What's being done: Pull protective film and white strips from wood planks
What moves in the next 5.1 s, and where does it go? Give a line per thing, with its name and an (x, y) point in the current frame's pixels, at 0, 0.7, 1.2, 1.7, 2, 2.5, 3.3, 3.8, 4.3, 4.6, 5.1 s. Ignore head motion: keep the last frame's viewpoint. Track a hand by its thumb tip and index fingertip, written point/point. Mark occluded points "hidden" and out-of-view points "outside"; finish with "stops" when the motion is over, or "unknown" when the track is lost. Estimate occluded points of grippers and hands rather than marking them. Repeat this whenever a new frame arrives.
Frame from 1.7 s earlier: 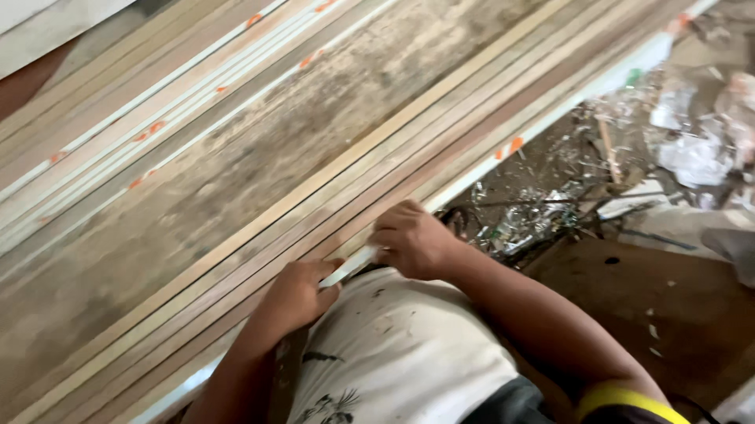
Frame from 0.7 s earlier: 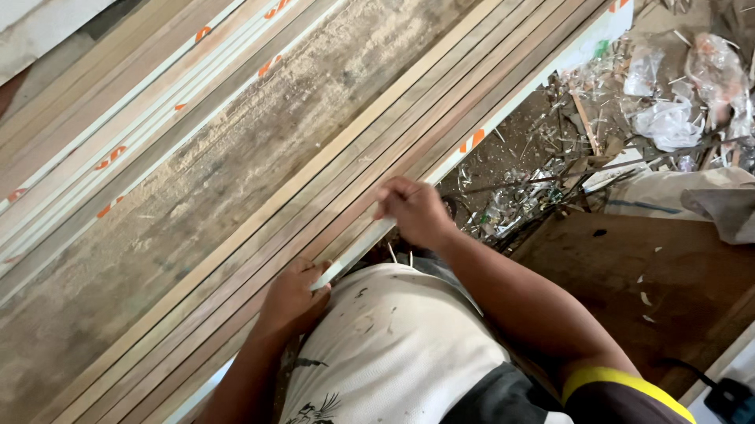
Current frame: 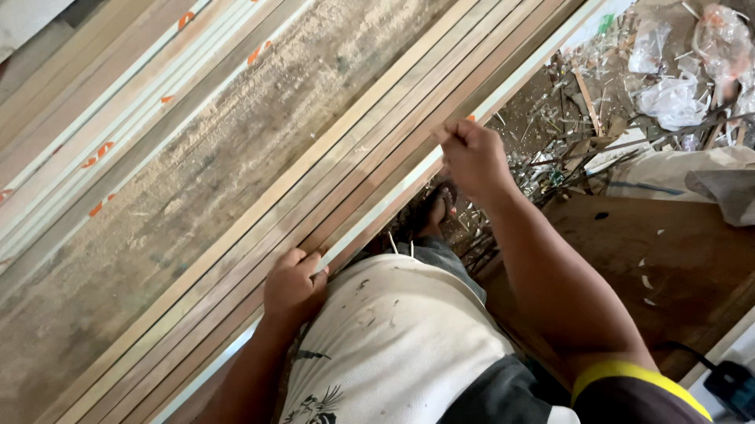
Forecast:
wood plank with white edge strip: (377, 210) (384, 208) (396, 203) (401, 202) (402, 204) (402, 207) (407, 206) (406, 213) (399, 224) (396, 227) (397, 216)
left hand: (324, 275)/(319, 257) (362, 236)/(363, 216) (370, 247)/(378, 215) (377, 247)/(383, 218) (381, 252)/(387, 218) (382, 252)/(388, 218) (383, 252)/(390, 223) (390, 252)/(388, 231) (389, 255)/(389, 228) (385, 254)/(390, 231) (385, 254)/(383, 229)
right hand: (444, 137)/(444, 152) (403, 227)/(405, 224) (401, 219)/(398, 226) (409, 220)/(411, 228) (417, 223)/(410, 226) (417, 225)/(414, 226) (415, 224)/(415, 228) (407, 228)/(413, 212) (409, 225)/(411, 223) (403, 216)/(409, 212) (410, 183)/(418, 193)

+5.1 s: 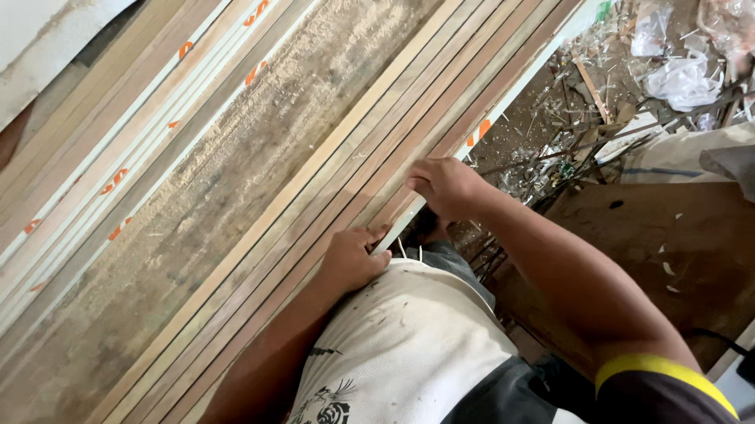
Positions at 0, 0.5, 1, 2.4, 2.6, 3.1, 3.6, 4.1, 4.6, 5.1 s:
wood plank with white edge strip: (400, 216) (384, 210) (377, 214) (381, 218) (383, 215) (390, 212) (389, 209) (385, 210) (389, 204) (394, 195)
left hand: (391, 254)/(387, 230) (366, 238)/(368, 218) (375, 231)/(367, 214) (374, 219)/(375, 217) (376, 222)/(374, 217) (386, 208)/(387, 200) (380, 211)/(379, 196) (377, 200)/(379, 192) (386, 225)/(380, 209) (395, 207)/(389, 215)
right hand: (409, 182)/(419, 191) (439, 219)/(441, 214) (396, 212)/(402, 215) (398, 207)/(404, 210) (401, 206)/(407, 205) (392, 202)/(398, 204) (394, 211)/(386, 201) (385, 206)/(396, 209) (403, 199)/(410, 204) (410, 200)/(411, 206)

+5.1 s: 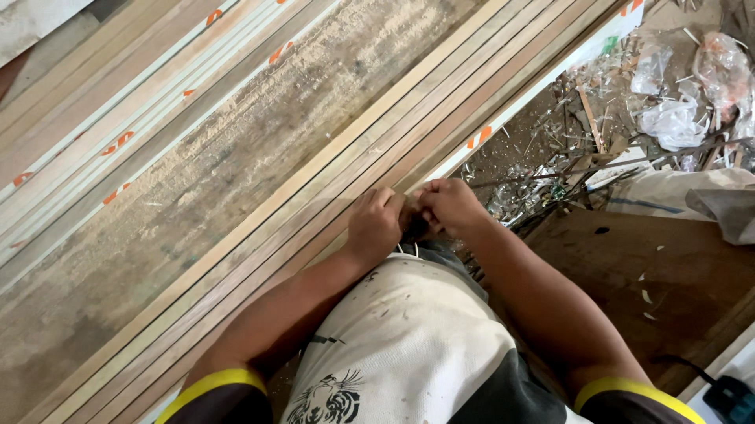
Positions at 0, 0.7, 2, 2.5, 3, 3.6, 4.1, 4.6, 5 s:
wood plank with white edge strip: (405, 192) (417, 187) (411, 186) (416, 180) (416, 189) (410, 194) (408, 191) (414, 188) (420, 176)
clear protective film: (413, 205) (415, 196) (428, 190) (460, 217) (415, 200) (409, 202) (414, 196) (419, 189) (423, 184)
left hand: (404, 204)/(397, 211) (404, 195)/(398, 207) (398, 203)/(397, 191) (411, 187)/(402, 191) (404, 181)/(403, 184) (397, 189)/(397, 183) (398, 200)/(393, 198) (402, 202)/(396, 197) (414, 191)/(411, 197)
right hand: (420, 199)/(420, 205) (420, 199)/(413, 188) (437, 192)/(444, 198) (461, 219)/(467, 217) (412, 200)/(411, 181) (410, 189)/(411, 192) (415, 187)/(415, 185) (431, 178)/(427, 179) (423, 179)/(424, 183)

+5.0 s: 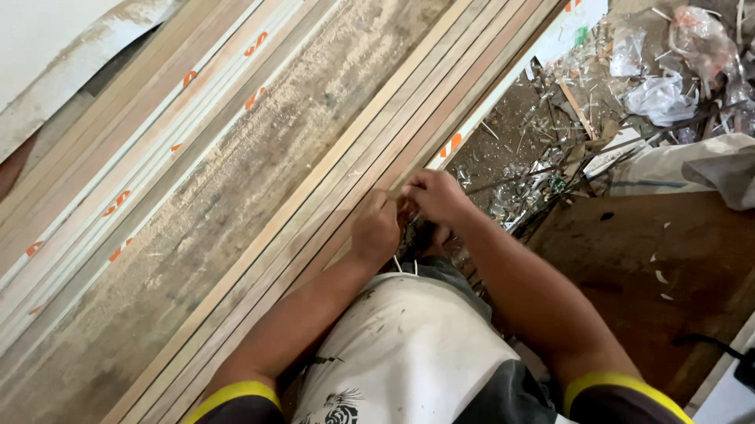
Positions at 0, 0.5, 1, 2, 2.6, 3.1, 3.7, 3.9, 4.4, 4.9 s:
clear protective film: (403, 198) (404, 196) (405, 196) (461, 186) (477, 213) hidden hidden hidden hidden hidden
left hand: (396, 205)/(394, 212) (399, 198)/(396, 196) (400, 196)/(400, 206) (401, 191)/(397, 185) (402, 184)/(395, 192) (392, 184)/(389, 186) (391, 216)/(384, 207) (393, 213)/(381, 208) (396, 211)/(378, 192) (398, 212)/(381, 188)
right hand: (402, 193)/(405, 196) (400, 183)/(397, 186) (404, 198)/(407, 192) (464, 187)/(463, 188) (483, 220)/(491, 200) (409, 189)/(416, 184) (412, 188)/(414, 187) (417, 185)/(410, 180) (420, 185)/(419, 183) (416, 179)/(411, 181)

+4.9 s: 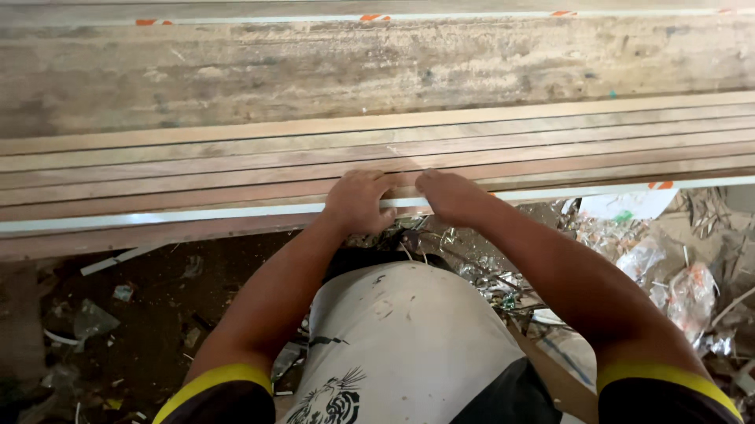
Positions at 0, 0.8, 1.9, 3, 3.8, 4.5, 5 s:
wood plank with white edge strip: (405, 200) (405, 201) (429, 197) (482, 196) (515, 199) (493, 200) (500, 197)
clear protective film: hidden hidden hidden (485, 200) (471, 215) (533, 202) (557, 179)
left hand: (396, 210)/(401, 180) (398, 210)/(392, 191) (398, 211)/(394, 189) (479, 201)/(469, 204) (479, 203)/(457, 200) (474, 204)/(468, 194) (478, 204)/(474, 191)
right hand: (431, 201)/(425, 197) (431, 201)/(433, 199) (480, 207)/(485, 210) (489, 204)/(488, 210) (483, 218)/(484, 199) (536, 201)/(530, 198) (571, 176)/(564, 178)

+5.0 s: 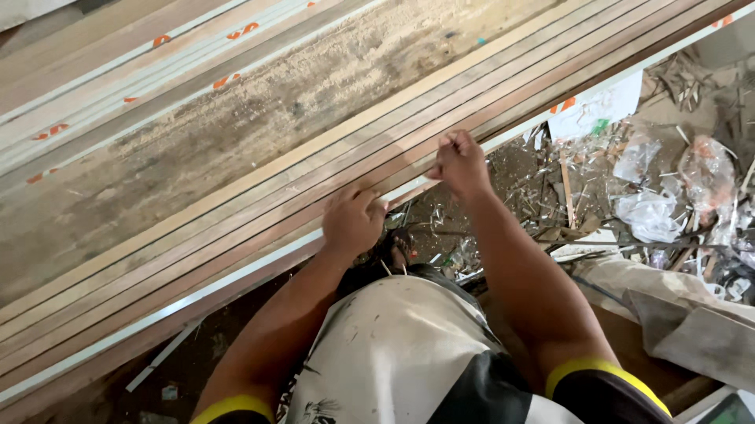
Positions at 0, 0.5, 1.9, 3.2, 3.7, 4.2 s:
wood plank with white edge strip: (401, 187) (411, 181) (416, 181) (414, 178) stops
clear protective film: (438, 151) (488, 224) (409, 202) hidden hidden hidden
left hand: (381, 204)/(377, 191) (397, 183)/(396, 184) (400, 196)/(405, 187) (396, 196)/(400, 182) (395, 198)/(401, 182) (393, 190)/(401, 179)
right hand: (448, 143)/(443, 147) (494, 235)/(498, 216) (419, 197)/(412, 201) (409, 188)/(412, 196) (422, 191)/(418, 200) (409, 191)/(429, 170)

